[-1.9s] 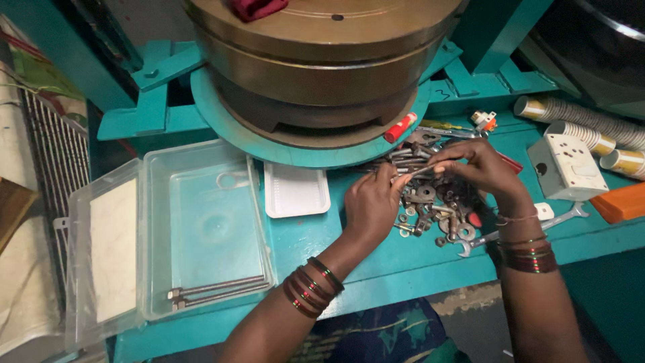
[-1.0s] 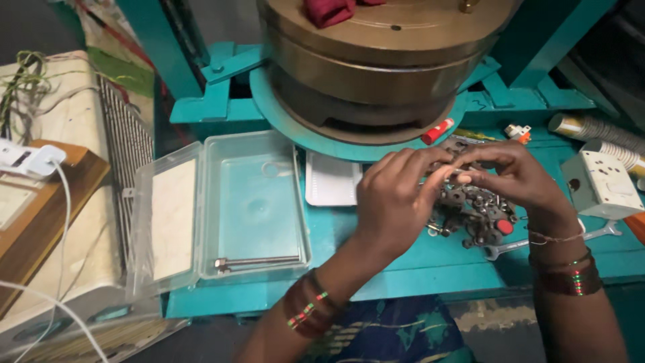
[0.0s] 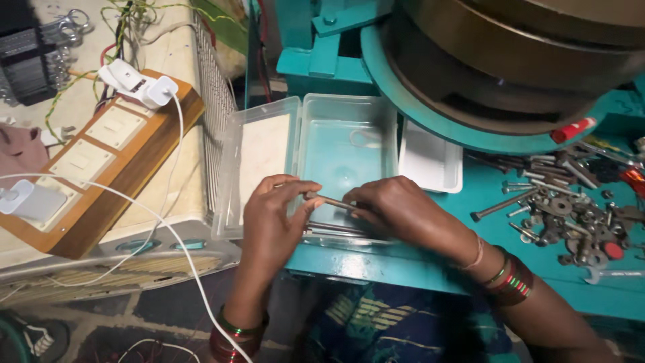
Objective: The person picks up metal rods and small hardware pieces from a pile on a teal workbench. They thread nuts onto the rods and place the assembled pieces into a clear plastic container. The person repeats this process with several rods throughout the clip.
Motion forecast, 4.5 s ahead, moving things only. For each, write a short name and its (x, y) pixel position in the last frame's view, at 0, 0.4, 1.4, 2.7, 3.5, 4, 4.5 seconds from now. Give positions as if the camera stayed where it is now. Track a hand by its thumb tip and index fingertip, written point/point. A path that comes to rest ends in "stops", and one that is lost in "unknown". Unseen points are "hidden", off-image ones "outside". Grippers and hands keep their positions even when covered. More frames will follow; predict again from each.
long steel rod with hex nut: (335, 203) (329, 212) (329, 219) (332, 221) (347, 219) stops
left hand: (321, 200)/(315, 186) (313, 196)/(320, 183) (300, 187)/(304, 176) (302, 186)/(307, 176) (342, 191)/(341, 178) (501, 249)/(505, 230) (546, 211)/(543, 212)
right hand: (356, 217)/(348, 205) (353, 221)/(349, 216) (354, 215)/(328, 208) (352, 222)/(333, 212) (371, 211)/(354, 199) (536, 188)/(526, 171) (577, 169)/(573, 158)

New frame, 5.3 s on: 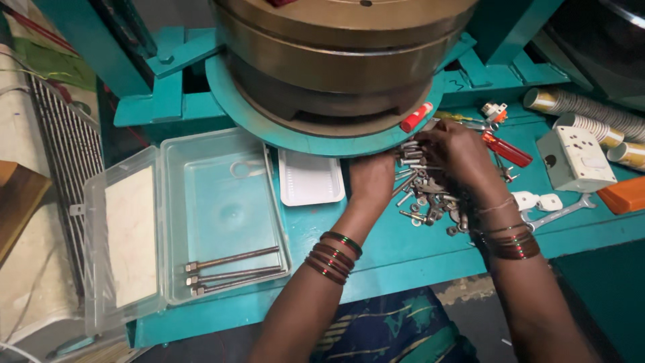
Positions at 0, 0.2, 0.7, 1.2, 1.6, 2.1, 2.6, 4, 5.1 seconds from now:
long threaded steel rod: hidden hidden hidden (414, 146) (414, 149) (398, 155) (397, 156) (402, 155) (417, 154)
long threaded steel rod: hidden hidden hidden hidden hidden hidden hidden (402, 144) (416, 150)
left hand: (388, 158)/(390, 150) (384, 160)/(383, 155) (381, 161)/(380, 173) (401, 153)/(395, 159) (390, 152)/(382, 169) (377, 156)/(375, 167) (385, 155)/(380, 170) (381, 164)/(376, 176) (401, 164)/(394, 155)
right hand: (427, 154)/(418, 138) (424, 160)/(416, 140) (426, 163)/(422, 152) (438, 157)/(434, 138) (442, 160)/(432, 146) (432, 147)/(416, 136) (416, 151)/(414, 143) (437, 148)/(431, 141) (444, 150)/(430, 137)

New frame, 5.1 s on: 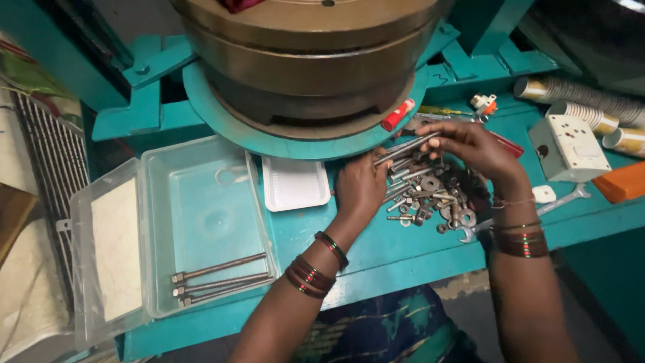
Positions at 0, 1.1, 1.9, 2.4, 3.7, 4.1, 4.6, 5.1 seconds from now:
small steel hex nut: hidden hidden hidden (401, 194) (426, 142) (428, 143) (426, 140) (426, 137)
right hand: (434, 143)/(419, 131) (416, 202)/(405, 192) (410, 197)/(403, 188) (409, 200)/(398, 188) (429, 151)/(425, 135) (428, 147)/(427, 140) (427, 147)/(423, 132) (427, 149)/(421, 130)

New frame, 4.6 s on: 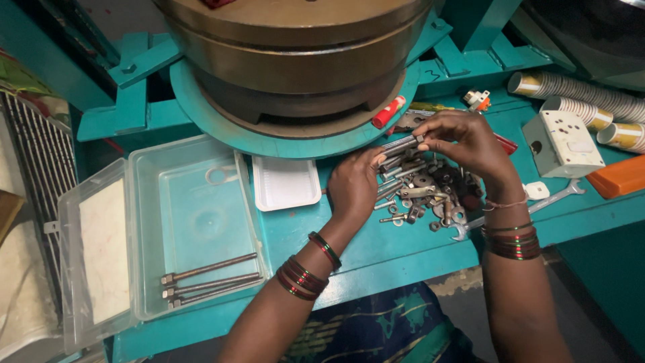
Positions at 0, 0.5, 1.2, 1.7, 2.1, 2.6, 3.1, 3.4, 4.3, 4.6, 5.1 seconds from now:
left hand: (376, 160)/(380, 148) (378, 158)/(380, 147) (378, 158)/(379, 148) (381, 158)/(381, 148) (380, 158)/(382, 148) (378, 159)/(382, 146) (381, 159)/(384, 145) (382, 160)/(385, 148) (389, 161)/(389, 150) stops
right hand: (420, 147)/(416, 133) (420, 150)/(414, 130) (422, 144)/(419, 132) (438, 115)/(430, 133) (429, 131)/(424, 142) (435, 139)/(428, 145) (436, 136)/(436, 149) (435, 144)/(429, 135) (441, 145)/(431, 132) (446, 129)/(441, 147) (434, 145)/(436, 140)

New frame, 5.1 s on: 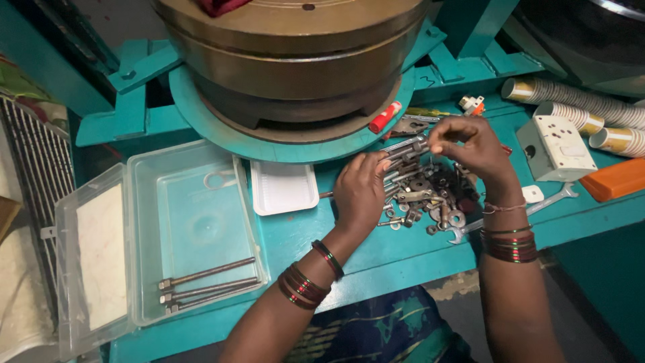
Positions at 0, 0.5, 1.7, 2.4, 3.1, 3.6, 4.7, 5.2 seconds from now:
small steel hex nut: (417, 146) (417, 149) (411, 153) (402, 155) (392, 161) (392, 164) stops
left hand: (385, 166)/(383, 157) (386, 164)/(384, 156) (387, 165)/(387, 156) (387, 165)/(389, 155) (390, 159)/(380, 166) (401, 171)/(383, 166) (387, 161)/(384, 147) (384, 160)/(372, 160)
right hand: (430, 150)/(433, 145) (426, 154)/(427, 144) (421, 156)/(416, 144) (422, 151)/(411, 148) (417, 166)/(417, 158) (419, 164)/(418, 157) (418, 168)/(407, 155) (419, 163)/(410, 154)

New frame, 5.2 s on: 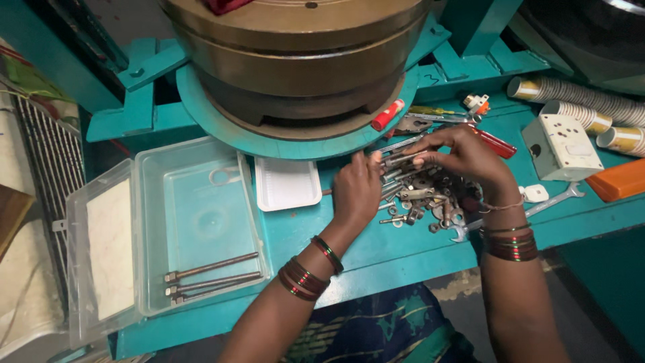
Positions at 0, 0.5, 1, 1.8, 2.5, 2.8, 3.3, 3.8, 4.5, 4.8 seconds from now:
left hand: (384, 157)/(372, 157) (375, 153)/(370, 157) (389, 160)/(379, 154) (400, 167)/(384, 162) (397, 164)/(381, 173) (393, 160)/(379, 173) (395, 159)/(380, 174) (403, 165)/(380, 175) (396, 157)/(381, 170) (397, 159)/(379, 173)

